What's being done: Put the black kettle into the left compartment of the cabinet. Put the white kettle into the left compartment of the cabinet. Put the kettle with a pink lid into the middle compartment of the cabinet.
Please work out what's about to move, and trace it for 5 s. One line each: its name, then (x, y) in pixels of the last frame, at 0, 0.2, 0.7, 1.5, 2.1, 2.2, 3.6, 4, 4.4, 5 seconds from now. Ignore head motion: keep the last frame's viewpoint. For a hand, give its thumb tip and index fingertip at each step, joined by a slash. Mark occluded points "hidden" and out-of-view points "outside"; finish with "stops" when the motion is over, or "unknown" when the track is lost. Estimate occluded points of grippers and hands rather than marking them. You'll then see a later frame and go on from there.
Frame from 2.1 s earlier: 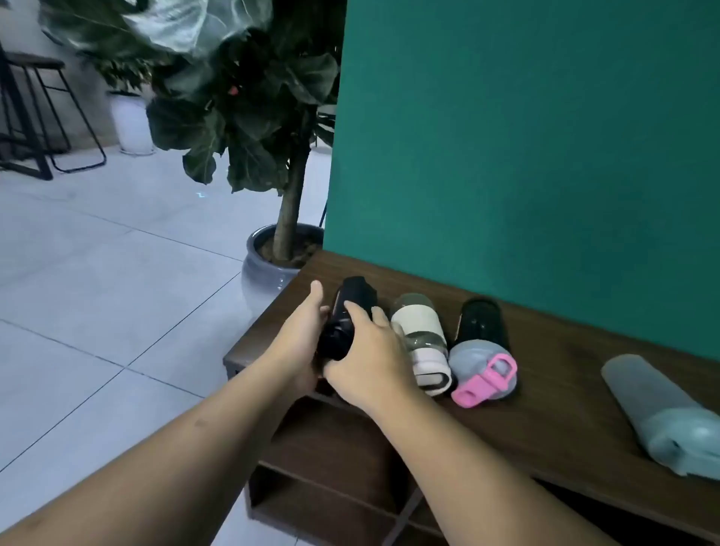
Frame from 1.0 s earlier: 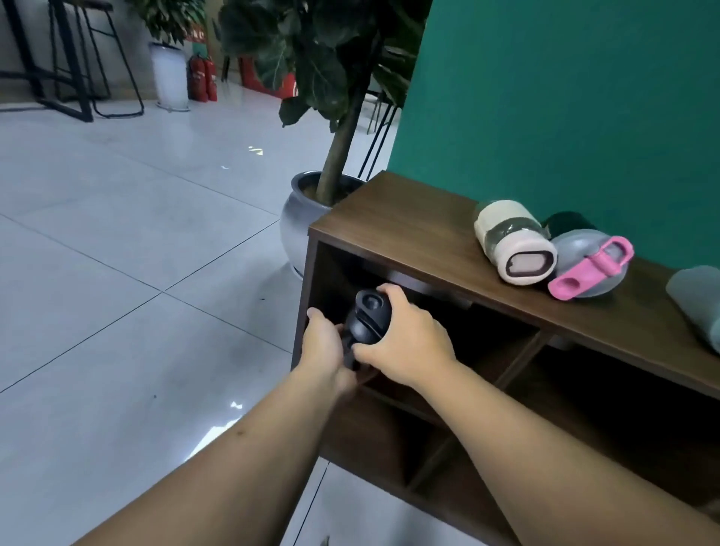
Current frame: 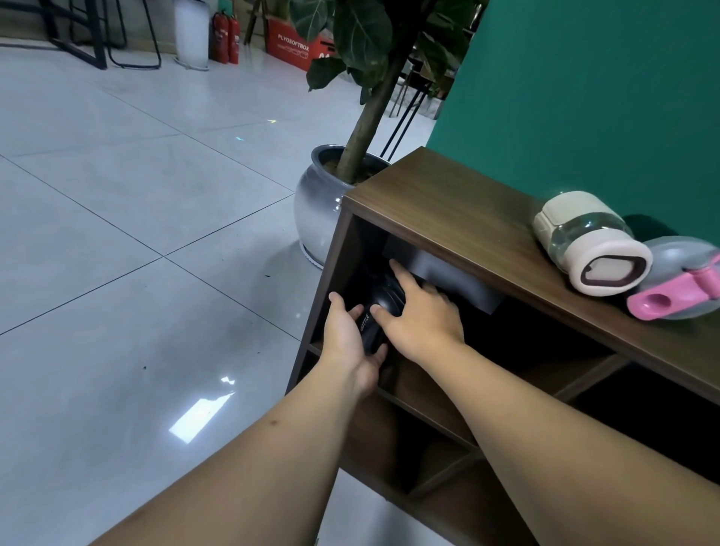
glass bottle with white lid and sleeve: (587, 241) (587, 241) (587, 241) (577, 228) (529, 392) (485, 406) (462, 335) (455, 338) (449, 341) (449, 341)
dark shaker bottle with pink and grey lid: (673, 270) (673, 270) (673, 270) (673, 270) (673, 270) (673, 270) (673, 270) (654, 257) (620, 266) outside
left hand: (335, 289)/(371, 301) (333, 289)/(371, 300) (407, 293)/(437, 310) (534, 228)/(571, 258) (522, 353)/(548, 380) (482, 378)/(498, 405) (470, 334)/(492, 344) (607, 268)/(648, 318) (649, 229)/(692, 273) outside/(703, 291)
right hand: (372, 303)/(393, 258) (374, 299)/(395, 255) (411, 315)/(410, 294) (577, 263)/(601, 219) (575, 403)/(609, 316) (504, 411)/(530, 333) (479, 346)/(484, 310) (685, 307)/(696, 258) (680, 309)/(625, 239) outside

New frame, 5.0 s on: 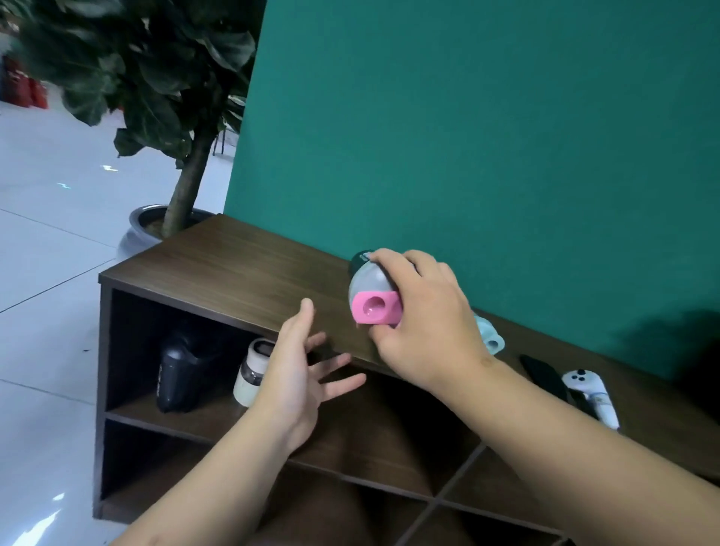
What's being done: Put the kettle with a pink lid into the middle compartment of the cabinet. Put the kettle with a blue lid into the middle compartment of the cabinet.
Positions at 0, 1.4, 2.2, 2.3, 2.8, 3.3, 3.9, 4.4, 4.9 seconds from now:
dark shaker bottle with pink and grey lid: (375, 287) (351, 399) (361, 390) (351, 396) stops
translucent shaker bottle with light blue lid: (488, 335) (488, 335) (488, 335) (488, 335) (462, 326) (469, 315) (397, 493) (399, 438) (403, 422)
left hand: (308, 302)/(323, 310) (319, 407)/(346, 402) (343, 405)/(373, 407) (362, 412)/(395, 417) (425, 330)/(430, 341) (431, 325)/(421, 334) (389, 484)/(417, 504) (396, 486)/(403, 449) (395, 463)/(412, 427)
right hand: (370, 329)/(371, 265) (344, 401)/(354, 365) (354, 409)/(363, 385) (366, 423)/(366, 416) (445, 352)/(467, 314) (468, 339)/(491, 304) (387, 491)/(425, 442) (384, 432)/(406, 405) (389, 413)/(410, 394)

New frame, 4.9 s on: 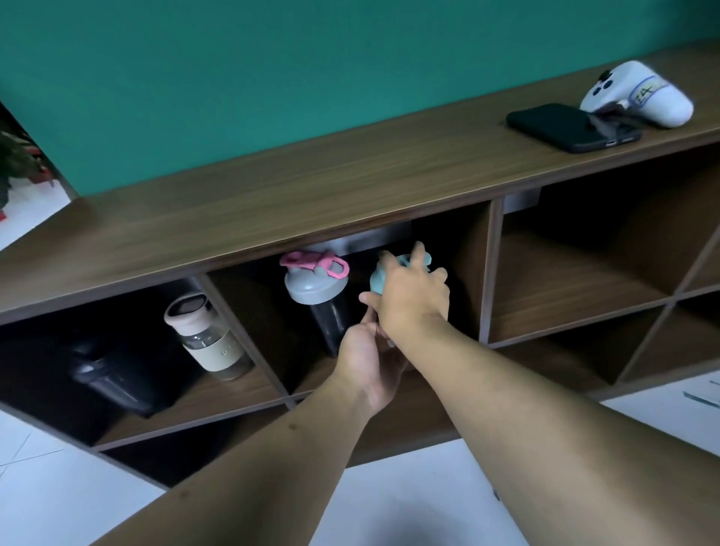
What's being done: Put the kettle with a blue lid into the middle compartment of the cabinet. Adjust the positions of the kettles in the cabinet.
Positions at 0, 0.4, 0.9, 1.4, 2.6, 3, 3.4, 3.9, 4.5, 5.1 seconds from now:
translucent shaker bottle with light blue lid: (394, 293) (395, 288) (392, 290) (398, 290) (403, 281) (408, 287) stops
left hand: (394, 343)/(400, 293) (385, 317)/(382, 295) (386, 307)/(398, 298) (375, 290)/(396, 290) (370, 302)/(384, 312) (303, 321)/(297, 329) (312, 302)/(350, 309) (305, 332)/(330, 335) (179, 368)/(206, 361) (150, 377)/(187, 367)
right hand: (367, 293)/(386, 257) (374, 278)/(421, 242) (408, 309)/(425, 268) (410, 317)/(424, 277) (413, 334)/(415, 314) (342, 326)/(357, 299) (345, 329)/(357, 280) (350, 337)/(354, 324) (200, 403)/(203, 374) (191, 386)/(208, 363)

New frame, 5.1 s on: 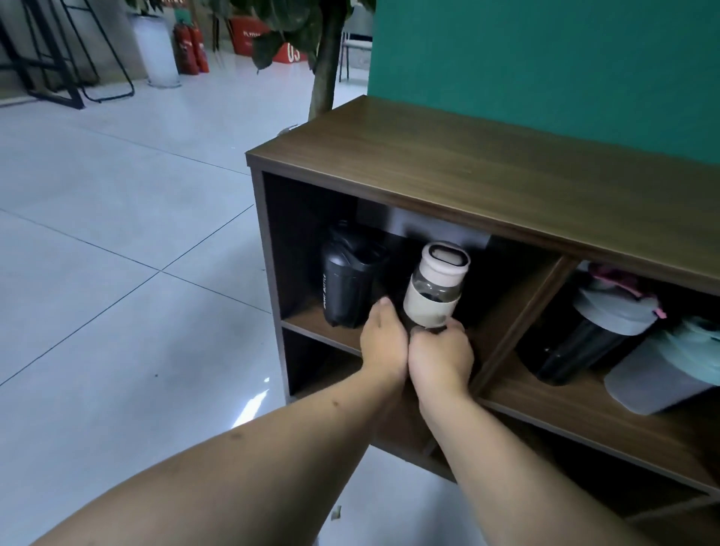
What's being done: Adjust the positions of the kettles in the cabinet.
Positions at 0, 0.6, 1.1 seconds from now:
left hand: (377, 299)/(396, 306) (319, 272)/(351, 267) (332, 272)/(361, 270)
right hand: (412, 332)/(424, 317) (336, 300)/(365, 270) (348, 308)/(383, 270)

